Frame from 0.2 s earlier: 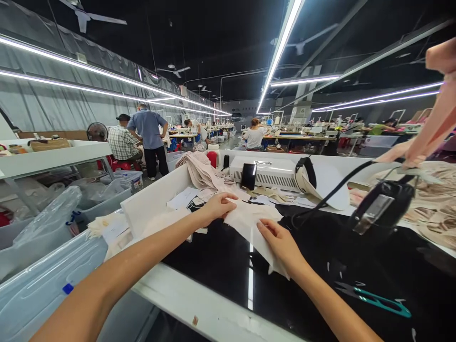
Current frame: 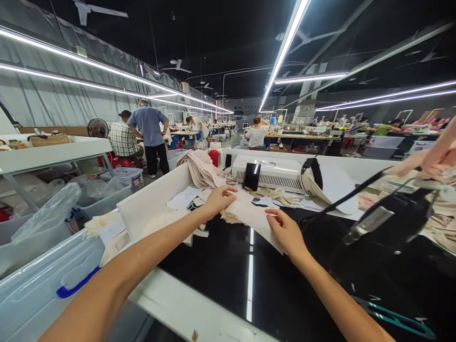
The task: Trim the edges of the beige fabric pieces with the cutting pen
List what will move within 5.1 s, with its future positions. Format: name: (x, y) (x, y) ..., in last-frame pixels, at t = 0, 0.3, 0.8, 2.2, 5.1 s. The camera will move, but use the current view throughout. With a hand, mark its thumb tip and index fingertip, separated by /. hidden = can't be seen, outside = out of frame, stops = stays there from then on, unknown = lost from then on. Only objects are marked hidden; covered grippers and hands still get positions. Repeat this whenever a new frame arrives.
beige fabric piece: hidden hidden hidden (179, 227) (208, 332)
left hand: (236, 199)/(238, 194) (235, 189)/(239, 187) (231, 200)/(235, 199) (191, 217)/(187, 211) (235, 275)/(219, 280)

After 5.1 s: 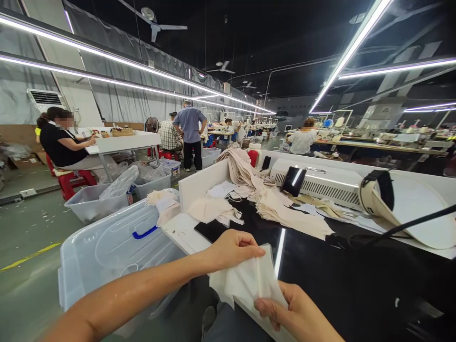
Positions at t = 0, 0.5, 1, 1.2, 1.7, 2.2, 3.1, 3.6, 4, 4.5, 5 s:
black electric cutting pen: hidden hidden outside outside outside outside (437, 285) (412, 272) stops
beige fabric piece: (248, 280) (289, 251) (268, 258) (266, 256) (269, 256) (266, 255) (265, 255) (264, 254) (262, 252) stops
left hand: (270, 255)/(253, 258) (289, 257)/(272, 248) (282, 311)/(277, 284) (280, 308)/(276, 284) (277, 287)/(277, 280) (281, 293)/(285, 290) (295, 297)/(292, 304) (300, 300)/(297, 307) (298, 291)/(294, 292) (291, 290)/(295, 296) (295, 306)/(297, 297)

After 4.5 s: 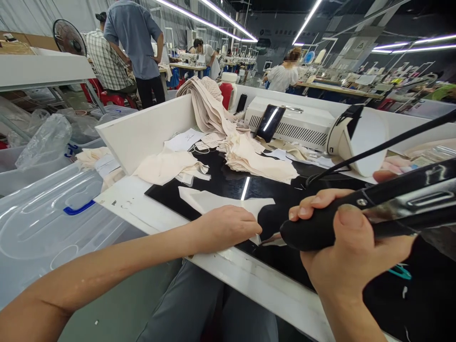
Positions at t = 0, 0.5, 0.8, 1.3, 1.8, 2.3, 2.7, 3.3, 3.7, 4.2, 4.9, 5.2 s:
black electric cutting pen: (374, 209) (373, 210) (372, 211) (374, 210) (381, 205) (376, 204) (370, 203) (375, 202) (417, 192) (387, 183) (392, 183) (385, 185)
beige fabric piece: (227, 203) (226, 204) (226, 204) (226, 205) (225, 205) (225, 205) (225, 205) (224, 206) (226, 216) (212, 216) (208, 213) (208, 213)
left hand: (252, 234)/(254, 237) (254, 248)/(256, 239) (255, 248)/(255, 238) (254, 247)/(253, 237) (252, 246)/(252, 238) (252, 246)/(253, 238) (253, 246)/(253, 238) (250, 247)/(253, 240) (245, 266)/(250, 259) (266, 229)/(264, 229) stops
right hand: (325, 198)/(378, 180) (327, 196)/(374, 177) (328, 195)/(376, 180) (328, 195)/(375, 178) (335, 190)/(388, 176) (328, 188)/(378, 176) (320, 190)/(375, 175) (315, 189)/(359, 177) (357, 177)/(403, 181) (356, 168)/(373, 180) (357, 169)/(379, 178) (348, 171)/(368, 185)

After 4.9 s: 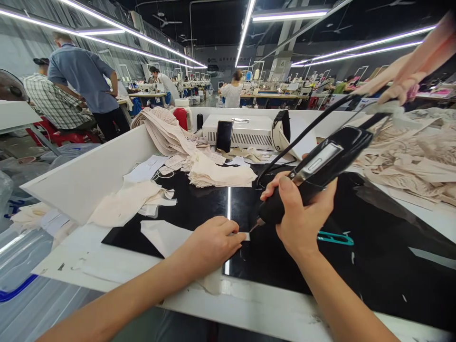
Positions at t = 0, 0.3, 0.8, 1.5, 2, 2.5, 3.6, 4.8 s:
black electric cutting pen: (313, 173) (310, 175) (312, 177) (320, 184) (297, 177) (308, 178) (320, 185) (331, 205)
beige fabric piece: (184, 241) (184, 241) (183, 240) (186, 239) (188, 238) (188, 236) (187, 238) (198, 232)
left hand: (239, 240)/(242, 239) (240, 238)/(242, 239) (239, 241)/(242, 241) (230, 244)/(231, 251) (233, 245)/(233, 249) (232, 246)/(235, 248) (233, 246)/(235, 245) (211, 242)/(217, 251)
right hand: (277, 173)/(297, 174) (272, 176)/(293, 181) (274, 180)/(294, 181) (279, 185)/(302, 186) (260, 179)/(282, 180) (271, 179)/(295, 181) (277, 185)/(301, 181) (276, 204)/(306, 206)

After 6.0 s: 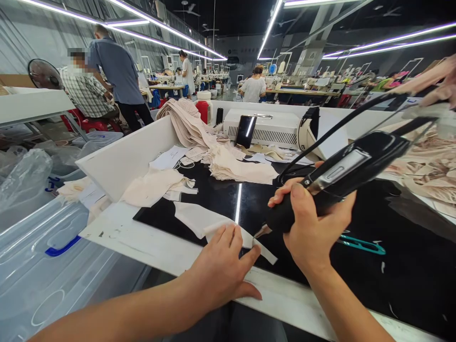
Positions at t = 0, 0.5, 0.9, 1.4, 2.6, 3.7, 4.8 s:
black electric cutting pen: (335, 179) (321, 173) (307, 168) (314, 171) (377, 192) (361, 191) (354, 205)
beige fabric piece: (217, 224) (217, 224) (215, 223) (215, 223) (233, 229) (225, 222) (227, 226)
left hand: (259, 303)/(256, 244) (263, 305)/(256, 246) (264, 307)/(257, 247) (263, 305)/(257, 246) (225, 244)/(221, 244) (249, 249)/(252, 251) (242, 257)/(253, 252)
right hand: (288, 179)/(310, 182) (279, 173)/(302, 174) (269, 169)/(289, 172) (276, 171)/(297, 174) (316, 191)/(336, 189) (303, 190)/(326, 186) (304, 200)/(335, 182)

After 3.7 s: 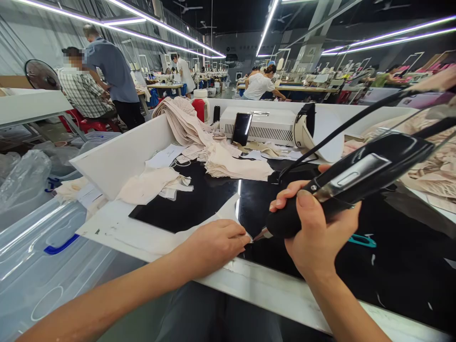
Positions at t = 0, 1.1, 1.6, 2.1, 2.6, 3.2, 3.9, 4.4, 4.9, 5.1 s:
black electric cutting pen: (346, 184) (338, 198) (327, 197) (311, 188) (308, 181) (318, 194) (314, 194) (310, 191) (310, 190) (316, 197)
beige fabric piece: (221, 219) (222, 223) (221, 221) (222, 222) (224, 220) (234, 226) (238, 242) (241, 241) (243, 251) (242, 267)
left hand: (244, 245)/(246, 246) (237, 252)/(248, 248) (240, 252)/(247, 250) (244, 259)/(249, 250) (243, 263)/(249, 250) (255, 271)/(248, 257) (239, 258)/(243, 247) (240, 262)/(246, 252) (249, 281)/(250, 257) (247, 257)/(244, 249)
right hand: (291, 184)/(315, 181) (291, 194)/(322, 177) (294, 186)/(323, 171) (281, 183)/(309, 169) (279, 176)/(308, 163) (281, 189)/(308, 173) (284, 186)/(311, 171) (277, 183)/(307, 171) (274, 185)/(303, 169) (280, 190)/(309, 174)

